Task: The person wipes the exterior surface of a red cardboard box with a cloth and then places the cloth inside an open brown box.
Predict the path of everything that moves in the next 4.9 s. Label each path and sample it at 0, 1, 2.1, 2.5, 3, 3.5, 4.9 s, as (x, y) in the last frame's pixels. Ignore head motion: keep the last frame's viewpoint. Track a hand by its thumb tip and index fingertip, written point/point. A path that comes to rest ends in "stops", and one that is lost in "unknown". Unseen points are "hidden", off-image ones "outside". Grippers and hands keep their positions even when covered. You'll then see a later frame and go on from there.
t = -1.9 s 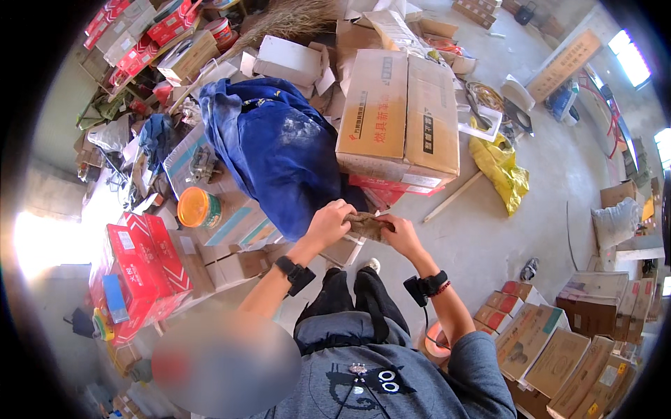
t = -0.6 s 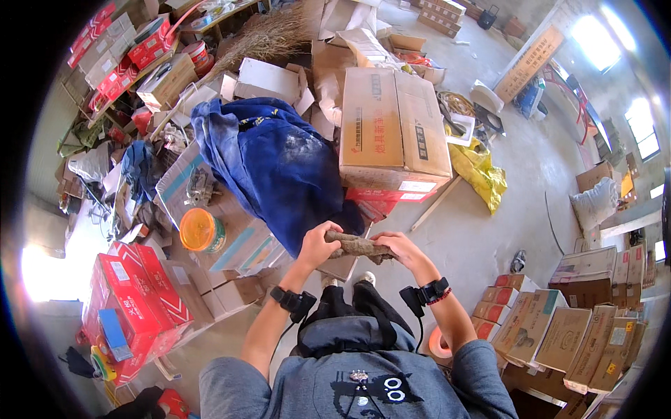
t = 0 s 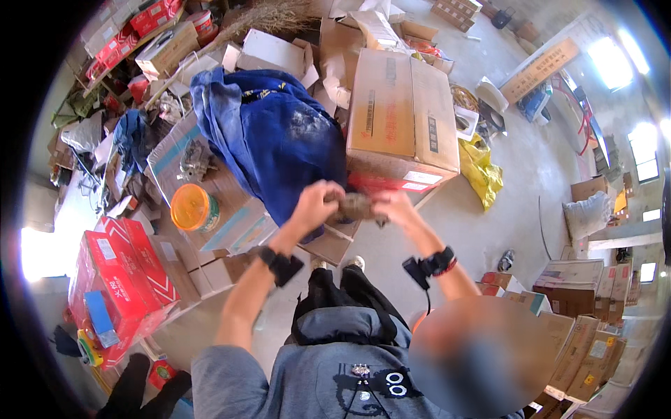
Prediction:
gray-brown cloth: (355, 206) (347, 235) (441, 230) (462, 204) (442, 142) (432, 143) (419, 71)
left hand: (334, 203)/(339, 194) (333, 237)/(342, 225) (431, 236)/(428, 227) (458, 213)/(454, 194) (443, 155)/(433, 147) (417, 139)/(419, 124) (403, 64)/(403, 64)
right hand: (373, 206)/(369, 200) (361, 232)/(357, 228) (457, 230)/(449, 222) (477, 200)/(468, 191) (464, 156)/(465, 137) (445, 167)/(446, 152) (429, 78)/(427, 68)

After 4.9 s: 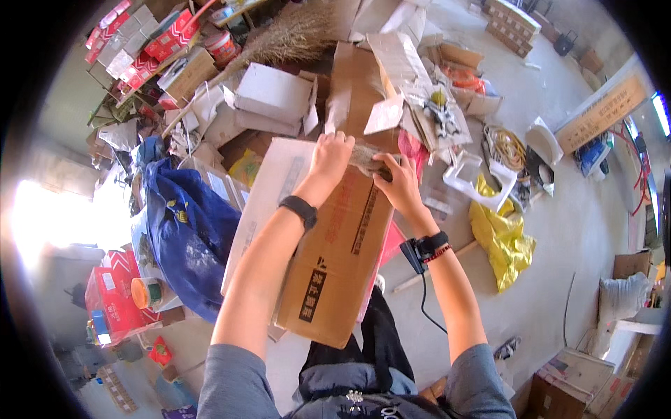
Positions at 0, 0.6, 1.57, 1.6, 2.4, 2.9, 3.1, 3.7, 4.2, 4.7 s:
gray-brown cloth: (367, 160) (328, 152) (253, 247) (252, 246) (271, 246) (293, 188) (304, 163) (267, 118) (265, 226) (284, 186)
left hand: (345, 150)/(347, 148) (296, 148)/(299, 142) (244, 266)/(247, 255) (243, 265)/(247, 254) (257, 241)/(256, 233) (275, 189)/(278, 178) (285, 167)/(287, 157) (255, 137)/(254, 128) (268, 254)/(268, 247) (280, 211)/(282, 207)
right hand: (380, 174)/(378, 157) (354, 172)/(349, 156) (268, 270)/(258, 261) (268, 268)/(257, 256) (290, 253)/(285, 246) (313, 193)/(305, 180) (322, 166)/(314, 154) (291, 113)/(279, 105) (280, 225)/(276, 225) (301, 183)/(292, 184)

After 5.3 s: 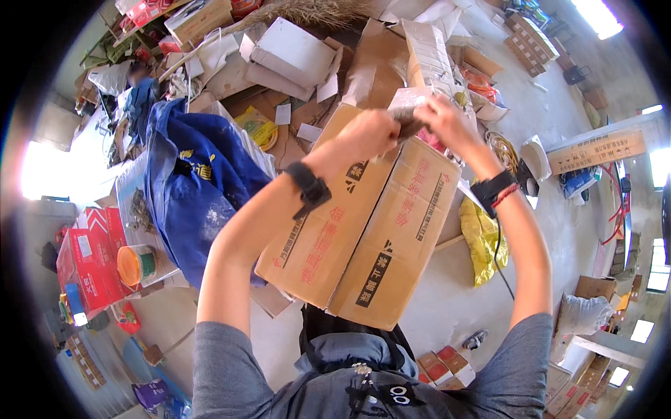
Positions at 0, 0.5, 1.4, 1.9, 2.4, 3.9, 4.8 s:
gray-brown cloth: (407, 120) (466, 131) (462, 212) (470, 291) (441, 341) (410, 373) (375, 385)
left hand: (392, 140)/(392, 132) (445, 140)/(444, 134) (454, 223)/(452, 216) (448, 312)/(454, 302) (403, 356)/(391, 339) (387, 369)/(391, 363) (367, 415)/(369, 404)
right hand: (428, 116)/(418, 112) (485, 136)/(476, 125) (471, 217)/(469, 206) (483, 293)/(486, 286) (460, 339)/(459, 336) (434, 372)/(427, 371) (396, 365)/(393, 364)

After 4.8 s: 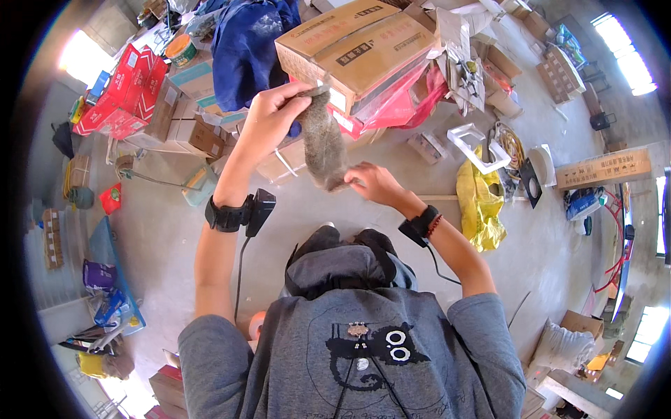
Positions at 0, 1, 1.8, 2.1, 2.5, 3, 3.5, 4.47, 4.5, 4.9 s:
gray-brown cloth: (324, 141) (324, 146) (371, 189) (378, 188) (382, 189) (386, 193) (375, 177) (356, 130) (356, 132) (366, 133)
left hand: (304, 100)/(312, 94) (276, 104)/(279, 86) (340, 211)/(347, 208) (354, 213)/(363, 197) (352, 194)/(356, 184) (371, 189)/(371, 176) (341, 168)/(334, 158) (307, 98)/(319, 96) (306, 99)/(320, 98) (330, 116)/(338, 114)
right hand: (355, 183)/(352, 176) (373, 165)/(366, 157) (387, 182)/(383, 163) (403, 181)/(396, 165) (409, 185)/(403, 171) (413, 186)/(407, 176) (415, 185)/(417, 172) (413, 112)/(415, 105) (412, 113)/(414, 106) (412, 120)/(409, 120)

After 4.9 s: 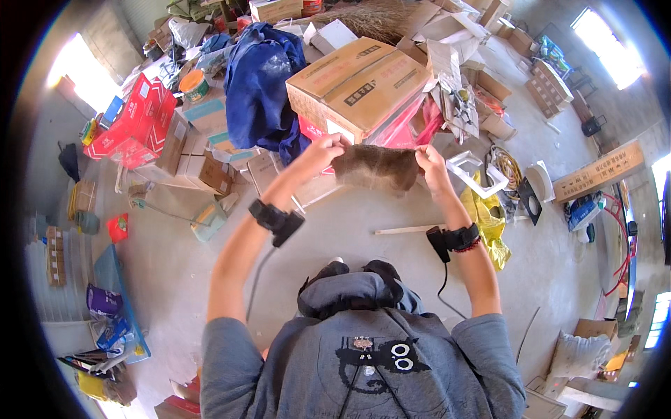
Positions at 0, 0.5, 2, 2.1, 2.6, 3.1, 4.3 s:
gray-brown cloth: (376, 168) (361, 227) hidden hidden hidden hidden hidden
left hand: (344, 153)/(350, 151) (339, 213)/(337, 213) (296, 127)/(295, 132) (297, 126)/(297, 130) (294, 131)/(293, 133) unknown
right hand: (417, 152)/(413, 153) (393, 210)/(390, 209) (427, 105)/(419, 110) (425, 103)/(418, 109) (425, 98)/(420, 104) (428, 103)/(416, 109) (429, 109)/(420, 122)

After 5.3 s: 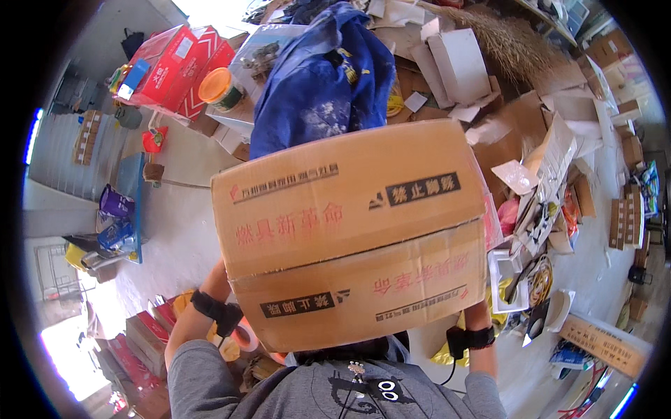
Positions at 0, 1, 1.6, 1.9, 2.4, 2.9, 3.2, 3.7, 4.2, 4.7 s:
gray-brown cloth: hidden (229, 147) (243, 148) (239, 129) (246, 130) (229, 171) (243, 177) (295, 212) (311, 246) (271, 290)
brown printed cardboard box: (351, 237) (306, 75) (314, 78) (316, 65) (318, 62) (315, 79) stops
dusty red cardboard box: (489, 215) (489, 215) (489, 215) (489, 215) (489, 215) (489, 215) (489, 215) (489, 215) (411, 227) (405, 249)
right hand: (477, 254)/(470, 245) (421, 101)/(416, 82) (425, 100)/(422, 84) (424, 99)/(418, 84) (436, 98)/(426, 85) (449, 93)/(446, 101) (431, 187)/(431, 182) (437, 296)/(440, 296) (390, 251)/(389, 244) (397, 241)/(392, 240)

